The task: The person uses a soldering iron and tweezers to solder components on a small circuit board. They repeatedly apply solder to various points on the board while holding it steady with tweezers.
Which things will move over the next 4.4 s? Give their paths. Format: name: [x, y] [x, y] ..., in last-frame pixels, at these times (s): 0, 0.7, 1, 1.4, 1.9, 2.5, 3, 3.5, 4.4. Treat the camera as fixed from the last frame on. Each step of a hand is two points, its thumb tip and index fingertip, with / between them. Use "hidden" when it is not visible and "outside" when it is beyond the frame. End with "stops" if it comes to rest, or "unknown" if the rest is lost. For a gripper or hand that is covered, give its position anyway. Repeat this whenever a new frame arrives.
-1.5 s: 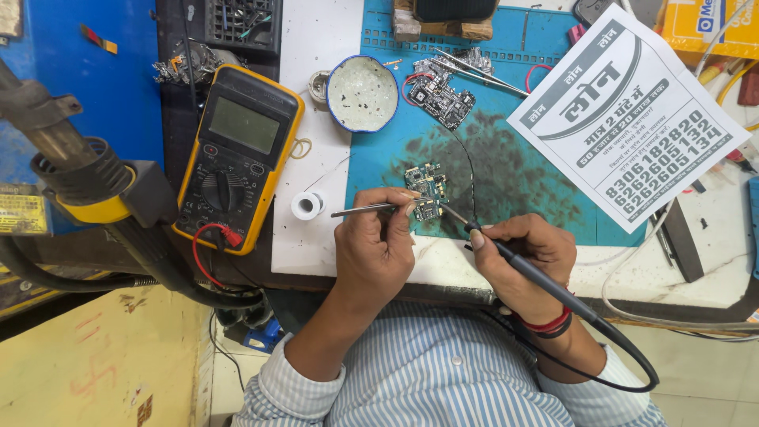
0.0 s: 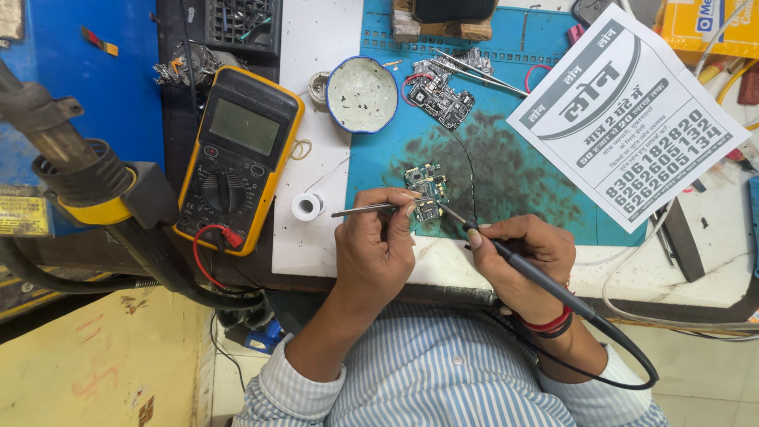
black soldering iron: [522, 266] [521, 264] [522, 265] [527, 268] [533, 263] [545, 283] [570, 265] [545, 262] [545, 263]
metal tweezers: [375, 209] [374, 209] [374, 209] [374, 208] [375, 205] [367, 201] [330, 160] [341, 151] [320, 198]
left hand: [409, 205]/[400, 197] [409, 205]/[400, 197] [409, 205]/[400, 198] [408, 205]/[401, 197] [407, 203]/[400, 196] [397, 202]/[387, 190] [358, 153]/[344, 143] [362, 138]/[352, 134] [356, 169]/[346, 165]
right hand: [477, 235]/[487, 231] [475, 234]/[486, 231] [477, 234]/[488, 231] [484, 236]/[494, 232] [495, 225]/[505, 220] [515, 237]/[524, 227] [511, 227]/[518, 217] [495, 224]/[504, 213] [495, 225]/[504, 213]

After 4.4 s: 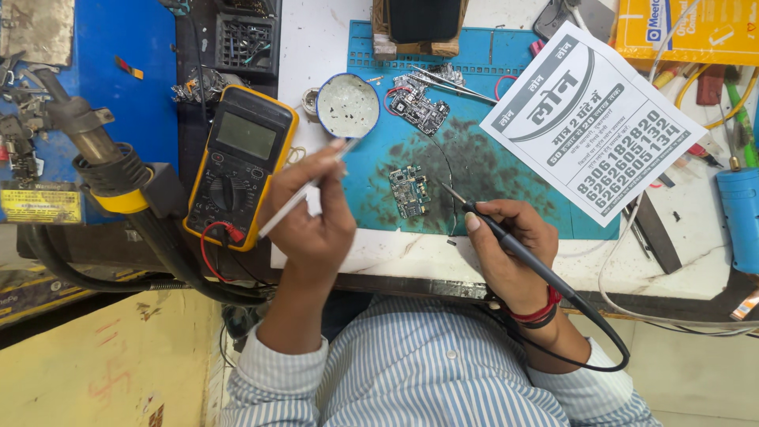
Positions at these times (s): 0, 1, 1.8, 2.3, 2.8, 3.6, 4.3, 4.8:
black soldering iron: [519, 251] [504, 259] stops
metal tweezers: [306, 190] [360, 210] stops
left hand: [338, 164]/[327, 160] [391, 205]/[387, 199] stops
right hand: [473, 218]/[480, 207] [456, 230]/[467, 225] stops

